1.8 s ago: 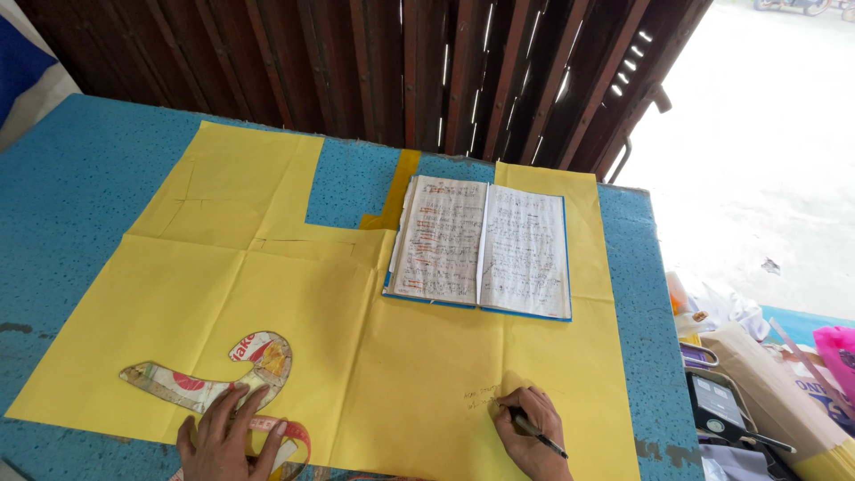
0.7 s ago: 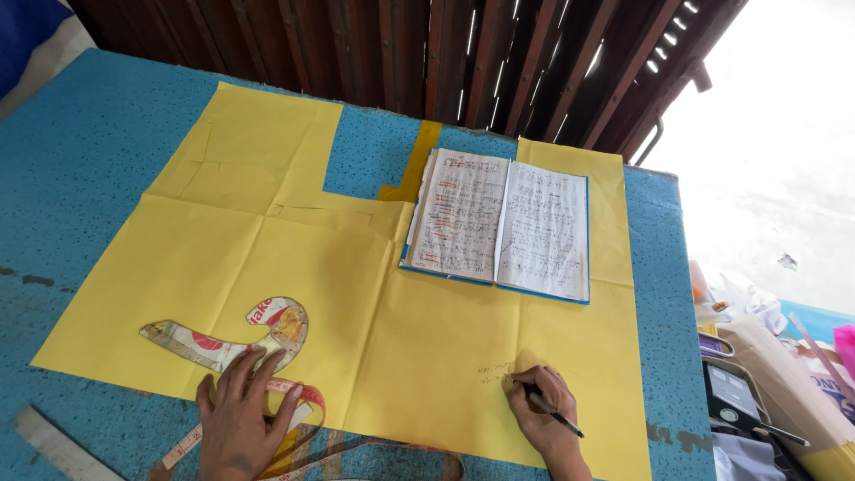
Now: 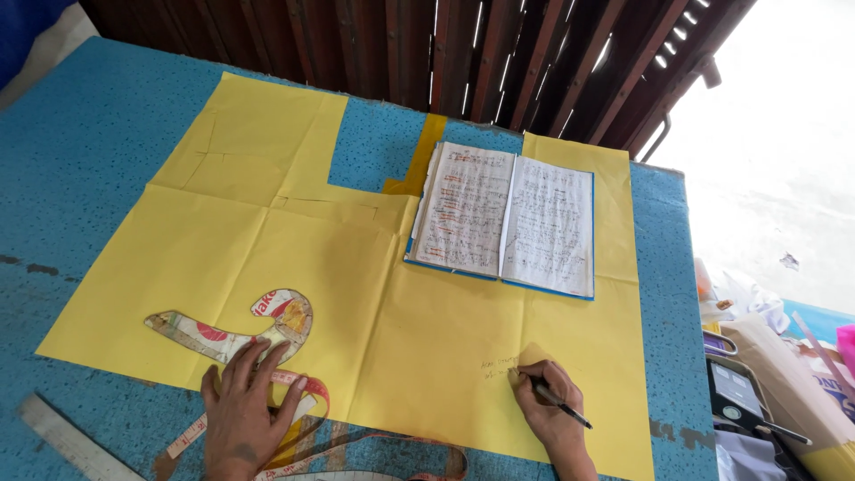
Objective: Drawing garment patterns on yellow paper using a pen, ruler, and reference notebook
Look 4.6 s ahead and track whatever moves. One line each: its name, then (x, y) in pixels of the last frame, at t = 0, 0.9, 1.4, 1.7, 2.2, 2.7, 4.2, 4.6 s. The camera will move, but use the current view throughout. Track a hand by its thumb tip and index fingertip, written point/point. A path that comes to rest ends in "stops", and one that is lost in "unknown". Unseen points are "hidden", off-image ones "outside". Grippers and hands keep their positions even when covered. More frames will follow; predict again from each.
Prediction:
right hand: (522, 377)/(519, 380) (526, 382)/(527, 386) (527, 384)/(525, 386) (527, 384)/(523, 385) (533, 383)/(528, 380) (531, 380)/(530, 384) (537, 383)/(539, 387) (542, 378)/(539, 379)

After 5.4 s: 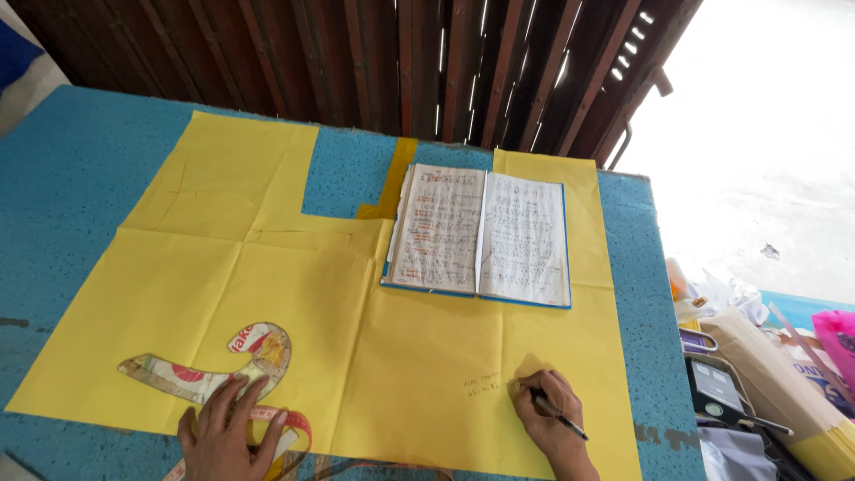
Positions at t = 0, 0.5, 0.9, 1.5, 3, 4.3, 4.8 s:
black pen: (556, 413) (558, 414) (559, 413) (561, 405) (574, 412) stops
right hand: (524, 389)/(523, 393) (525, 391)/(523, 395) (526, 391)/(525, 397) (529, 383)/(529, 393) (538, 387)/(536, 392) stops

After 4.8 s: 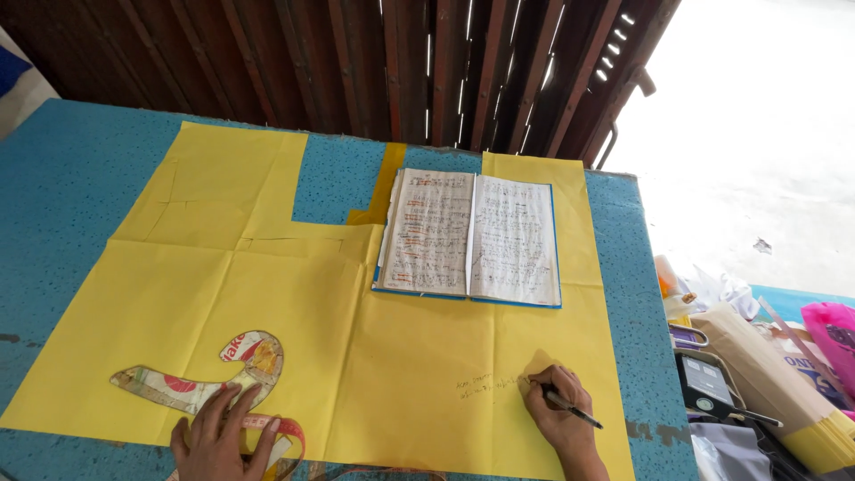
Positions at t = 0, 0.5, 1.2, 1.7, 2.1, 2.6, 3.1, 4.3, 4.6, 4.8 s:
right hand: (536, 388)/(536, 393) (533, 379)/(530, 373) (534, 376)/(532, 363) (537, 377)/(536, 364) (541, 374)/(538, 365) (542, 376)/(539, 374) (542, 378)/(539, 380) (538, 384)/(535, 378) (536, 386)/(533, 386) (537, 388)/(533, 386)

